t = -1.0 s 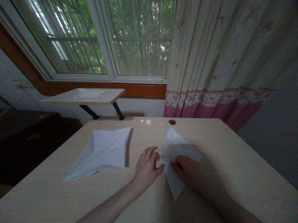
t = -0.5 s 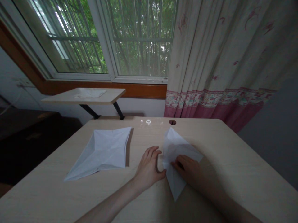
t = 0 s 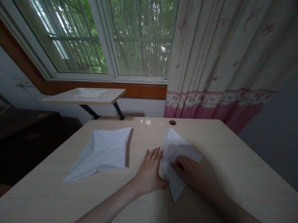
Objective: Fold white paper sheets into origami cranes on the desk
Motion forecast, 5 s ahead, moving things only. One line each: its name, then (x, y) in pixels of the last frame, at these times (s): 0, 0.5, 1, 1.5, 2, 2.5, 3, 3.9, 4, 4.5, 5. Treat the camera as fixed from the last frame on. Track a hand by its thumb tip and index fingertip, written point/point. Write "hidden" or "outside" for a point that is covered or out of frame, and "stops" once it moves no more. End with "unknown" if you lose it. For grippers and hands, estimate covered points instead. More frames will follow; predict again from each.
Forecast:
white folded origami paper: (178, 159) (178, 159) (178, 159) (177, 159) (177, 158) (174, 152) (172, 151) (169, 150) (169, 150) (167, 148) (167, 148)
left hand: (165, 183)/(164, 153) (168, 193)/(164, 154) (170, 199)/(165, 152) (172, 197)/(165, 150) (157, 170)/(168, 164) (158, 164)/(163, 156) (159, 165)/(163, 155) (158, 171)/(167, 164) (158, 170)/(167, 163) (170, 179)/(164, 157) (164, 172)/(166, 164)
right hand: (175, 164)/(178, 168) (175, 164)/(178, 168) (175, 164)/(178, 169) (176, 163)/(178, 169) (176, 164)/(178, 169) (178, 162)/(176, 166) (179, 163)/(173, 163) (179, 163)/(172, 156) (179, 163)/(172, 156) (183, 163)/(174, 154) (185, 168)/(174, 156)

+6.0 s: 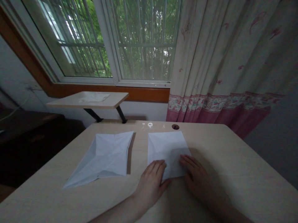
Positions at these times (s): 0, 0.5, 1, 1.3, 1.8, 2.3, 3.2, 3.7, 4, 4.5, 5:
left hand: (167, 179)/(168, 166) (166, 174)/(167, 168) (162, 168)/(165, 168) (160, 167)/(164, 167) (161, 167)/(164, 169) (164, 173)/(167, 164) (166, 180)/(171, 171) (167, 179)/(171, 170) (165, 179)/(175, 170) (164, 180)/(175, 169) (168, 183)/(175, 173)
right hand: (189, 174)/(179, 162) (194, 176)/(179, 161) (192, 164)/(191, 155) (194, 160)/(191, 159) (192, 164)/(191, 158) (188, 167)/(182, 157) (183, 169)/(177, 156) (183, 169)/(177, 155) (184, 169)/(177, 155) (186, 169)/(176, 158) (187, 169)/(184, 168)

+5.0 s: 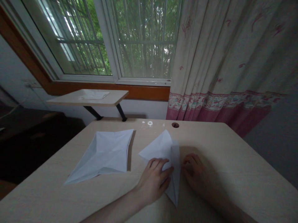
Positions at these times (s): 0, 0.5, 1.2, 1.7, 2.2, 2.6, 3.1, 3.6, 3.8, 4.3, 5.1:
left hand: (168, 179)/(175, 170) (168, 177)/(174, 169) (168, 176)/(174, 169) (167, 176)/(174, 168) (166, 176)/(174, 168) (166, 174)/(174, 168) (166, 174)/(174, 168) (166, 175)/(173, 168) (164, 176)/(174, 170) (172, 184)/(174, 170) (171, 196)/(175, 174)
right hand: (187, 166)/(184, 165) (185, 165)/(184, 167) (184, 164)/(185, 169) (185, 168)/(184, 172) (184, 176)/(184, 180) (183, 185)/(185, 187) (184, 194)/(185, 197) (182, 199)/(183, 201) (182, 180)/(183, 184) (184, 167)/(185, 172) (186, 163)/(181, 159)

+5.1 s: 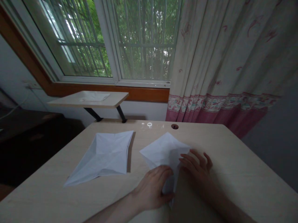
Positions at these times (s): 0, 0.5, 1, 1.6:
left hand: (171, 198)/(174, 175) (172, 202)/(175, 179) (165, 174)/(165, 169) (159, 177)/(162, 167)
right hand: (185, 164)/(180, 160) (187, 161)/(185, 162) (185, 160)/(186, 163) (184, 161)/(186, 165)

